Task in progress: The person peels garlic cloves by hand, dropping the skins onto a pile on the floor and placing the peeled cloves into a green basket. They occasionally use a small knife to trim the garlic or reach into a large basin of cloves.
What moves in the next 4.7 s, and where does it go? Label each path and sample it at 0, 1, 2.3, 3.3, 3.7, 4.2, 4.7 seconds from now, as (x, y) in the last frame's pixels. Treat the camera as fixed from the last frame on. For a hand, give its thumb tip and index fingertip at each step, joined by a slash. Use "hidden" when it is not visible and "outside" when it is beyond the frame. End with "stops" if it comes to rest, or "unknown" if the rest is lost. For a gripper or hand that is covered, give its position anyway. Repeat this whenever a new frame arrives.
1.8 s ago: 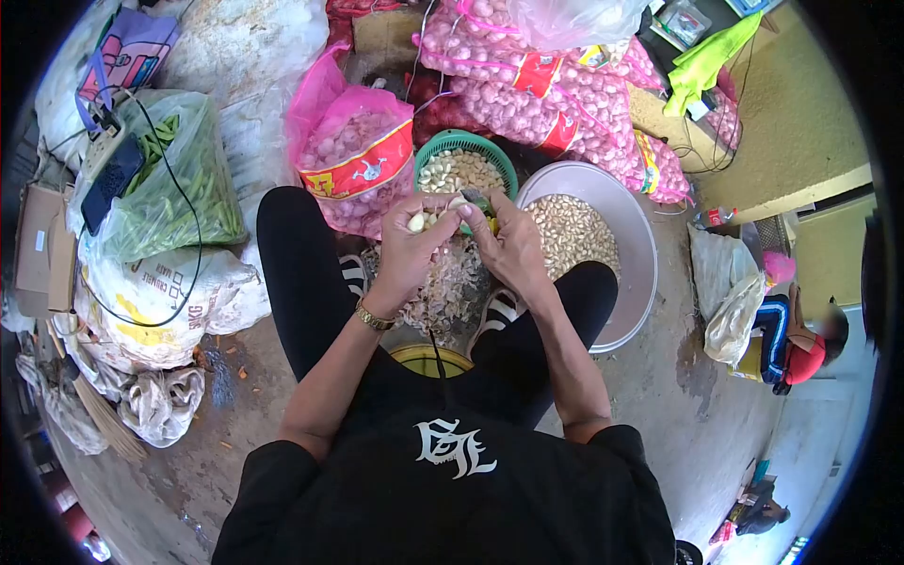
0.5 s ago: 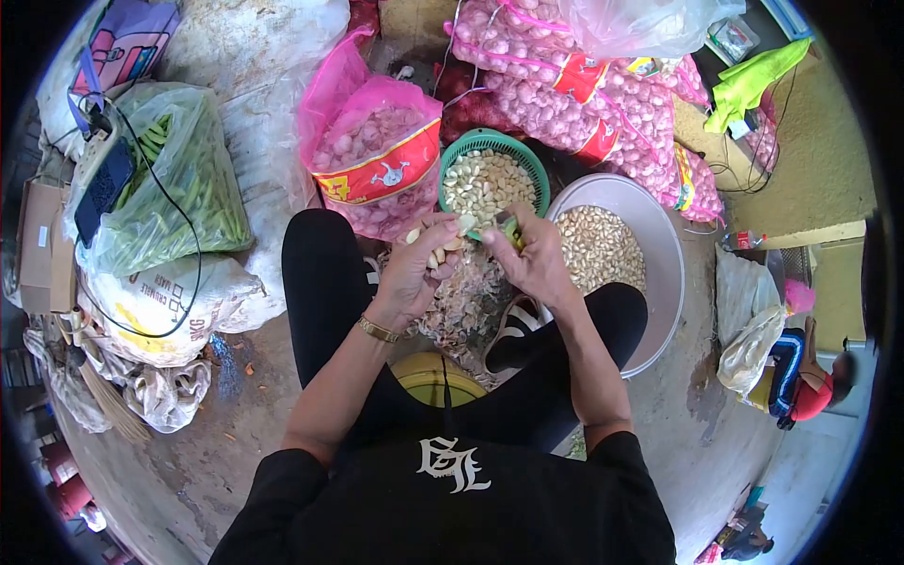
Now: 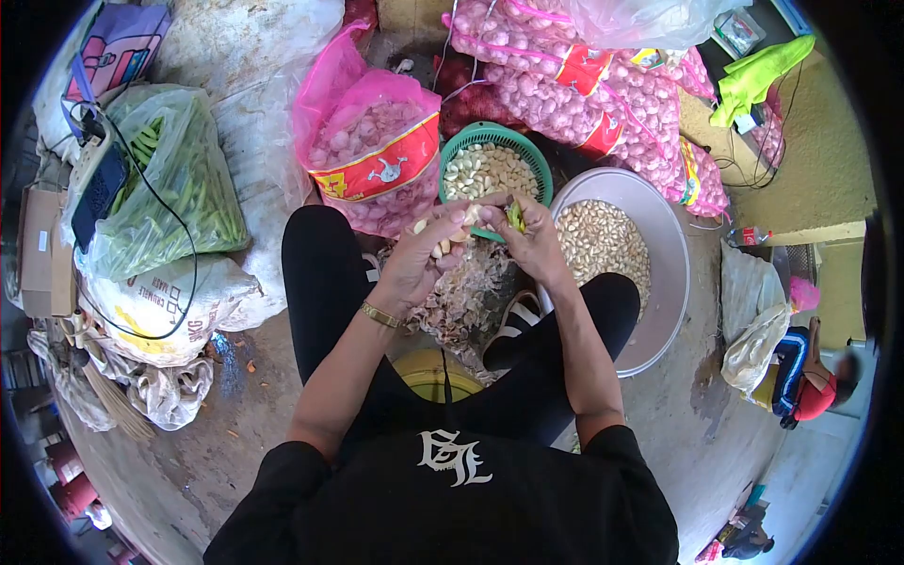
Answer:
small knife with yellow-green handle: (516, 218) (500, 207) (522, 231) (532, 248) (534, 234) stops
handful of garlic cloves: (441, 242) (443, 230) (463, 246) (452, 236) (459, 240) (469, 243) (470, 244)
garlic clove: (472, 213) (488, 218) (498, 222) (475, 204) (479, 208) (489, 209) (490, 212)
left hand: (456, 215)/(466, 209) (477, 227)/(474, 216) (481, 224)/(490, 200) (464, 211)/(477, 191) (471, 214)/(478, 193) (483, 215)/(489, 198) (482, 216)/(490, 199)
right hand: (485, 208)/(480, 208) (500, 210)/(499, 218) (502, 236)/(516, 230) (511, 258)/(525, 246) (499, 231)/(502, 223) (501, 220)/(493, 216) (501, 219)/(494, 218)

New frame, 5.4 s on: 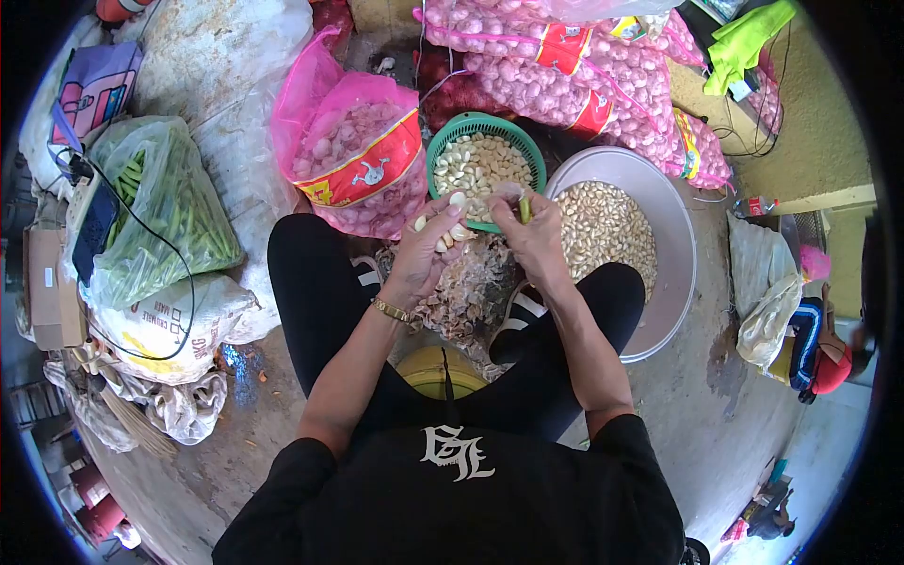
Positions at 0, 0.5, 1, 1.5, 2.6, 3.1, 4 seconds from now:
small knife with yellow-green handle: (524, 210) (509, 217) (503, 244) (502, 220) (508, 228) (519, 206) (478, 262)
handful of garlic cloves: (446, 236) (437, 234) (426, 234) (432, 237) (425, 238) (422, 229) (401, 240)
garlic clove: (458, 201) (460, 207) (434, 195) (451, 206) (443, 203) hidden hidden
left hand: (452, 208)/(460, 194) (457, 215)/(461, 202) (424, 200)/(444, 184) (445, 214)/(450, 201) (431, 210)/(448, 189) (425, 200)/(437, 191) (425, 221)/(428, 212)
right hand: (492, 204)/(488, 205) (474, 212)/(472, 209) (476, 250)/(473, 236) (466, 212)/(463, 206) (467, 242)/(466, 230) (495, 205)/(499, 188) (439, 228)/(443, 229)

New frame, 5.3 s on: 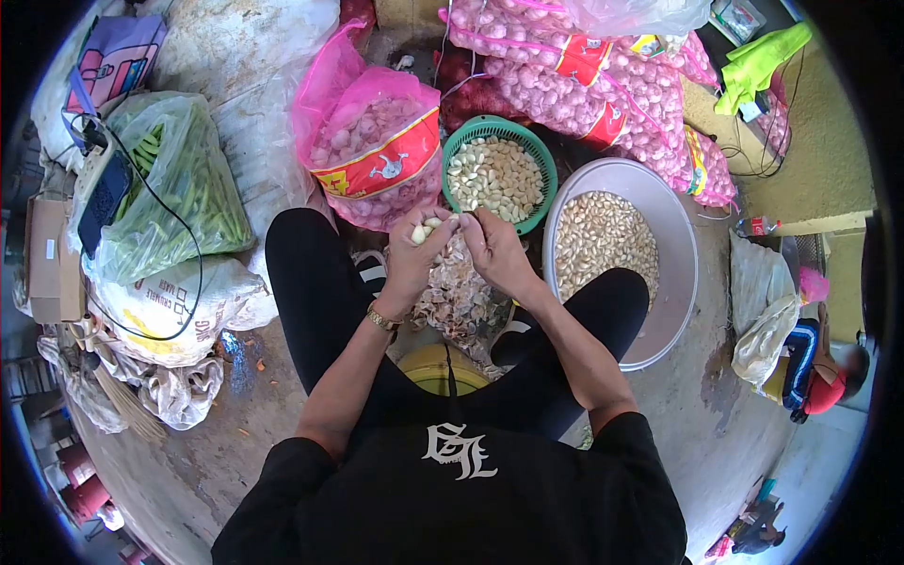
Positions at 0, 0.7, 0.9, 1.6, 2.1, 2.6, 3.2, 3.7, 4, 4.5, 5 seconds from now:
small knife with yellow-green handle: hidden (474, 247) (479, 271) (488, 229) (491, 214) hidden hidden hidden hidden (480, 205) (467, 220)
garlic clove: (453, 218) (449, 214) (429, 198) (448, 210) (447, 207) (451, 214) (445, 208) (451, 220) stops
left hand: (454, 222)/(453, 220) (442, 224)/(447, 203) (426, 211)/(431, 191) (442, 224)/(443, 208) (440, 219)/(443, 204) (443, 222)/(450, 205) (437, 219)/(445, 206) (440, 222)/(451, 212) (444, 224)/(453, 213) (435, 216)/(448, 205) (437, 220)/(448, 210)
right hand: (464, 221)/(471, 233) (464, 257)/(468, 244) (465, 273)/(473, 259) (460, 224)/(462, 227) (462, 207)/(458, 208) (467, 208)/(471, 218) (463, 220)/(460, 226) (463, 212)/(466, 220) (455, 218)/(461, 224) (463, 215)/(473, 211) (454, 218)/(457, 218)

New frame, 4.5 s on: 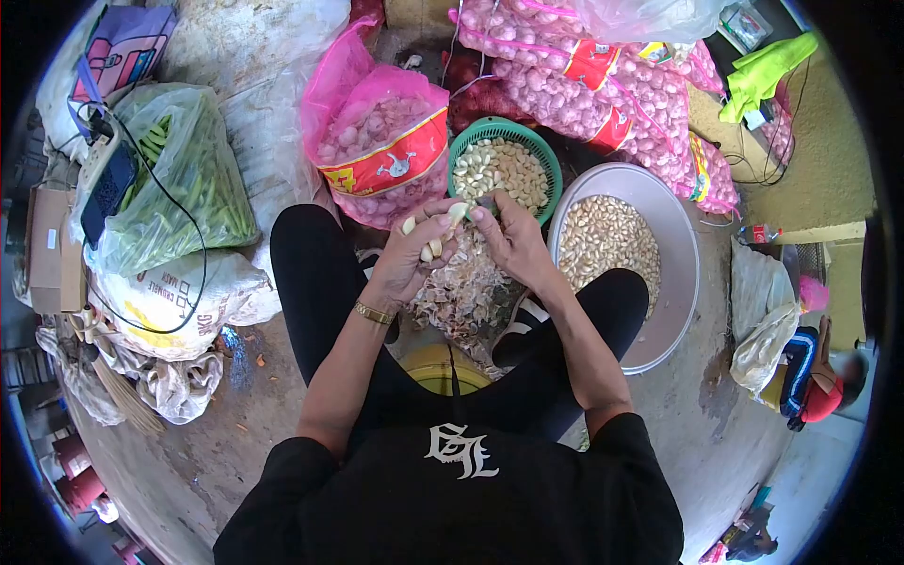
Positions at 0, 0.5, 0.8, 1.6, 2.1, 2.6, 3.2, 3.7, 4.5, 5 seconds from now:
small knife with yellow-green handle: (489, 206) (476, 220) (467, 229) (483, 261) (492, 231) (492, 222) (496, 219) (493, 212) stops
handful of garlic cloves: (427, 243) (424, 245) (424, 244) (405, 231) (425, 239) (430, 237) (431, 235) (428, 230) stops
garlic clove: (458, 212) (456, 217) (455, 212) (426, 200) (447, 210) (455, 208) (454, 207) (453, 202) (447, 202) (442, 200)
left hand: (444, 216)/(457, 205) (447, 220)/(457, 210) (437, 216)/(449, 200) (411, 197)/(427, 190) (434, 206)/(447, 205) (443, 205)/(452, 203) (439, 203)/(450, 201) (450, 204)/(456, 201) (447, 204)/(451, 203) (438, 202)/(446, 204)
right hand: (472, 215)/(481, 211) (463, 218)/(466, 218) (454, 234)/(460, 220) (460, 268)/(468, 257) (456, 223)/(450, 227) (461, 219)/(458, 223) (460, 213)/(457, 215) (462, 217)/(465, 218) (463, 205)/(464, 209) (457, 206)/(459, 210)

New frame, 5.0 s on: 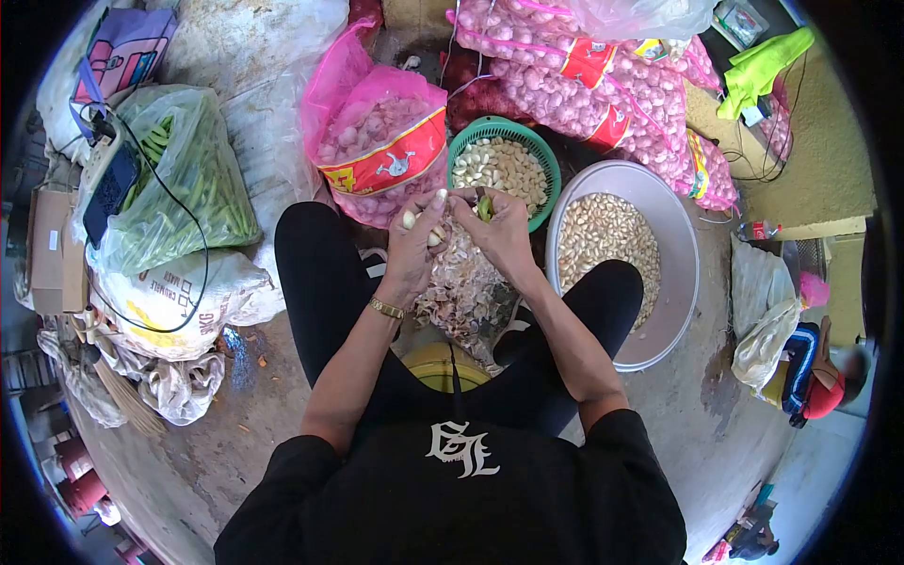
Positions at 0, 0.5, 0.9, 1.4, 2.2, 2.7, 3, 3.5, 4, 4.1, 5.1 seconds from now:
small knife with yellow-green handle: (484, 209) (481, 200) (489, 204) (477, 203) (481, 210) (473, 248) (474, 253) (477, 221) (476, 225) (473, 226) (517, 249)
handful of garlic cloves: (421, 229) (420, 228) (418, 228) (417, 225) (418, 227) (405, 223) (397, 222) (416, 235) (421, 235) (421, 236) (473, 187)
garlic clove: (441, 196) (442, 194) (438, 194) (443, 199) (440, 202) (419, 193) (403, 189) (436, 198) (442, 204) (441, 204) hidden
left hand: (437, 199)/(444, 201) (439, 197)/(446, 196) (429, 197)/(437, 196) (440, 204)/(448, 197) (436, 200)/(443, 197) (406, 190)/(419, 197) (390, 185)/(408, 185) (427, 201)/(432, 188) (439, 206)/(448, 193) (441, 207)/(449, 195) (486, 157)/(486, 146)
right hand: (455, 202)/(457, 207) (454, 198)/(461, 206) (456, 193)/(454, 193) (454, 199)/(461, 198) (459, 208)/(460, 209) (451, 249)/(453, 241) (448, 257)/(448, 249) (448, 217)/(453, 207) (458, 224)/(453, 209) (455, 226)/(453, 209) (499, 243)/(502, 248)

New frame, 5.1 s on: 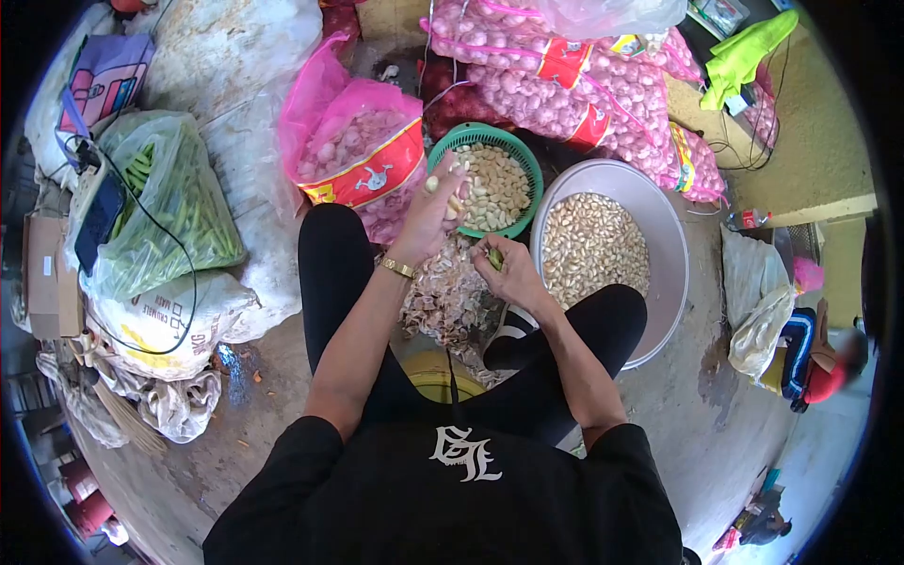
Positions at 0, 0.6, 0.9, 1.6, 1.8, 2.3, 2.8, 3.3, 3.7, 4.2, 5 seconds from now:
small knife with yellow-green handle: (494, 258) (453, 227) (456, 217) (412, 274) (433, 262) (449, 265) (454, 274) (441, 274) (432, 274) (421, 275) (429, 279)
handful of garlic cloves: (448, 199) (411, 238) (399, 243) (405, 231) (385, 205) (412, 210) (423, 223) (476, 252) (452, 220) (433, 220) (430, 218)
left hand: (458, 169)/(459, 157) (408, 194)/(431, 213) (398, 201)/(423, 204) (400, 190)/(416, 199) (382, 175)/(404, 185) (421, 186)/(431, 195) (422, 192)/(439, 197) (483, 220)/(496, 232) (449, 191)/(464, 202) (442, 203)/(457, 216) (439, 202)/(455, 213)
right hand: (476, 254)/(480, 258) (425, 225)/(423, 206) (423, 199)/(421, 198) (421, 198)/(410, 210) (428, 196)/(422, 206) (445, 199)/(436, 205) (445, 212)/(439, 223) (418, 294)/(423, 276) (412, 262)/(413, 258) (378, 251)/(381, 257) (385, 268)/(383, 262)

